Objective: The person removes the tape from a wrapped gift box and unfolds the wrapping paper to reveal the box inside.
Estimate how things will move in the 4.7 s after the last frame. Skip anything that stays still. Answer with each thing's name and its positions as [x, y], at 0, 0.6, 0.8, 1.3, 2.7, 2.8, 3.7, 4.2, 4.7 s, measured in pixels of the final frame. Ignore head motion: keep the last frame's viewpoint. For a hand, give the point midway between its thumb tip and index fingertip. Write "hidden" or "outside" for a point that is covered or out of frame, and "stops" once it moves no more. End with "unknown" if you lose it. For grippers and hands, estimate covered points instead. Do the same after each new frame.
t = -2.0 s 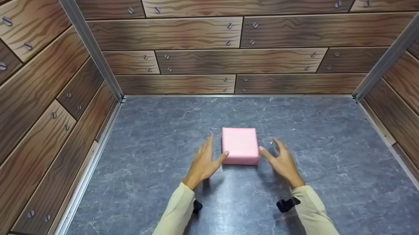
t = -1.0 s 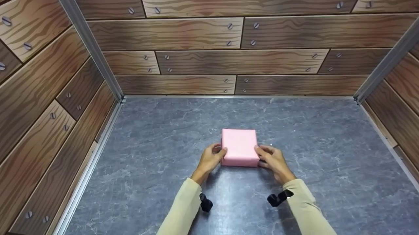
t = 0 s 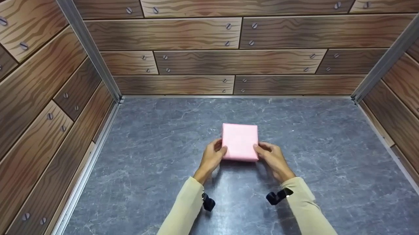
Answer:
left hand: [231, 145] [230, 143] [229, 142] [225, 139] [227, 149] [227, 150] [227, 154] [225, 150] [241, 147]

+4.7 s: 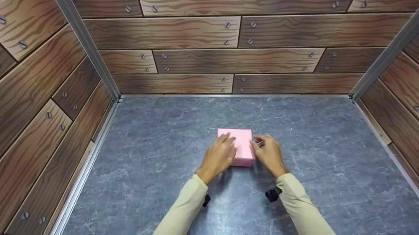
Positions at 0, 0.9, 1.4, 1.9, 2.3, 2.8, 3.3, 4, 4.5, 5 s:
left hand: [240, 145] [246, 151] [246, 151] unknown
right hand: [257, 142] [254, 143] [256, 143] [259, 143] [260, 144] [262, 144] [263, 144] stops

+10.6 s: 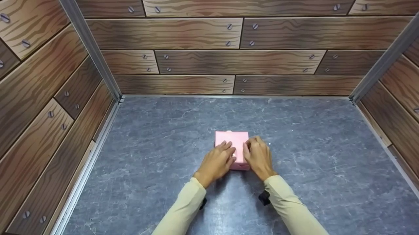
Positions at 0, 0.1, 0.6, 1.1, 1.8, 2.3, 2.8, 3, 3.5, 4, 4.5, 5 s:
right hand: [251, 147] [252, 147] [254, 147] [257, 147] [260, 148] [262, 148] [265, 150] [265, 150] [267, 151] [268, 151] [263, 149] [256, 152]

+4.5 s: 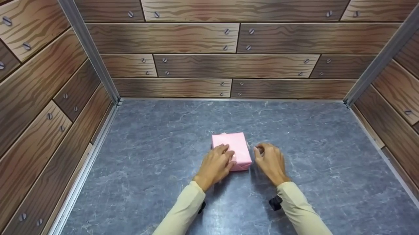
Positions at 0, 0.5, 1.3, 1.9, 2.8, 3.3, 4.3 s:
right hand: [260, 150] [253, 153] [253, 154] [250, 154] [250, 151] stops

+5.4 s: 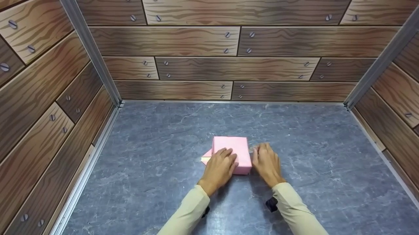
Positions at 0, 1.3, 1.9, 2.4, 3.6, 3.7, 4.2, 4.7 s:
left hand: [241, 161] [240, 162] [235, 161] [223, 163] [223, 169] [222, 169] stops
right hand: [261, 152] [271, 155] [274, 157] [265, 156] [251, 168] [251, 167] [253, 170] [252, 172]

